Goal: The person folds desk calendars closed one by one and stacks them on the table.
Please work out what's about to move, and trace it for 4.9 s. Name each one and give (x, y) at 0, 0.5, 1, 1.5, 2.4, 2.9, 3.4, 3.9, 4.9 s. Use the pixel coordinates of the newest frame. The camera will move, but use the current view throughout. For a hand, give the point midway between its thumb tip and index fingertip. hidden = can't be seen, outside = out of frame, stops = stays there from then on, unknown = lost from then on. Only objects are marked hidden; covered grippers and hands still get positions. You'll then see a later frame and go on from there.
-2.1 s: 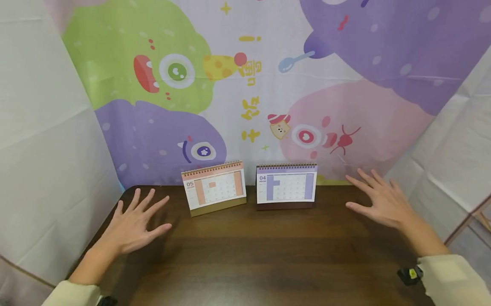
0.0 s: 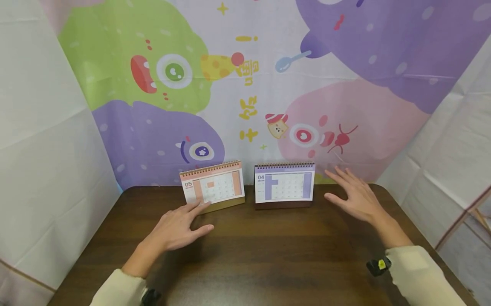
left hand: (211, 210) (219, 207) (227, 205) (236, 201) (246, 196) (249, 192) (251, 189) (252, 185) (257, 186)
right hand: (319, 182) (317, 181) (314, 178) (311, 175) (309, 169) stops

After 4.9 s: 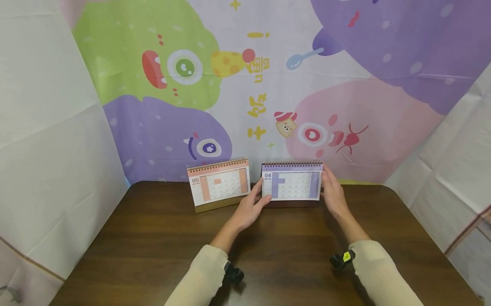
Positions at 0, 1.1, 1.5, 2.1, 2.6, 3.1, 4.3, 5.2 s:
left hand: (263, 184) (263, 183) (264, 183) (264, 184) (267, 185) (269, 185) (270, 184) (275, 189)
right hand: (319, 167) (321, 173) (321, 175) (321, 171) (320, 173) (320, 176) (320, 186) (321, 181)

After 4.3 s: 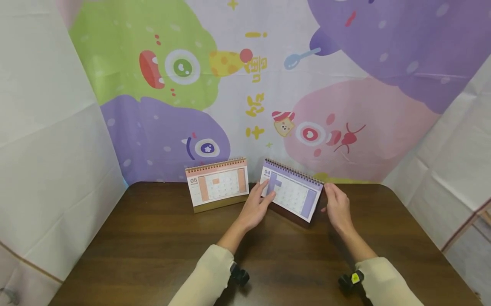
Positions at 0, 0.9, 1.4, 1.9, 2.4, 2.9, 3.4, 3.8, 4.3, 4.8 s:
right hand: (318, 185) (319, 180) (317, 183) (316, 186) (316, 188) (322, 192) (323, 196) (325, 199) stops

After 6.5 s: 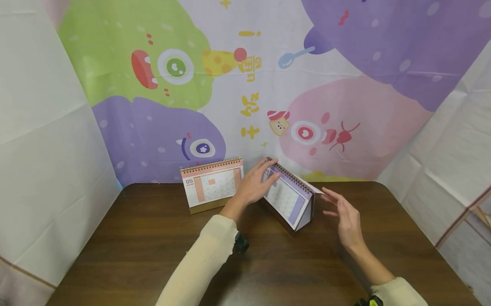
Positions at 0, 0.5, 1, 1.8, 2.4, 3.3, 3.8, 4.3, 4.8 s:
right hand: (324, 192) (321, 187) (317, 184) (310, 189) (306, 193) (307, 200) (308, 200) (313, 197) (320, 197)

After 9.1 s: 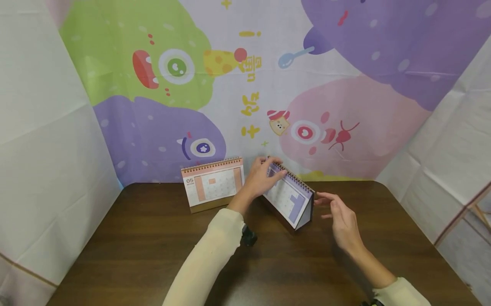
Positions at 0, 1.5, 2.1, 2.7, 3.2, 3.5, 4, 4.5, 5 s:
right hand: (318, 194) (319, 193) (321, 191) (322, 189) (321, 183) (319, 182) (312, 182) stops

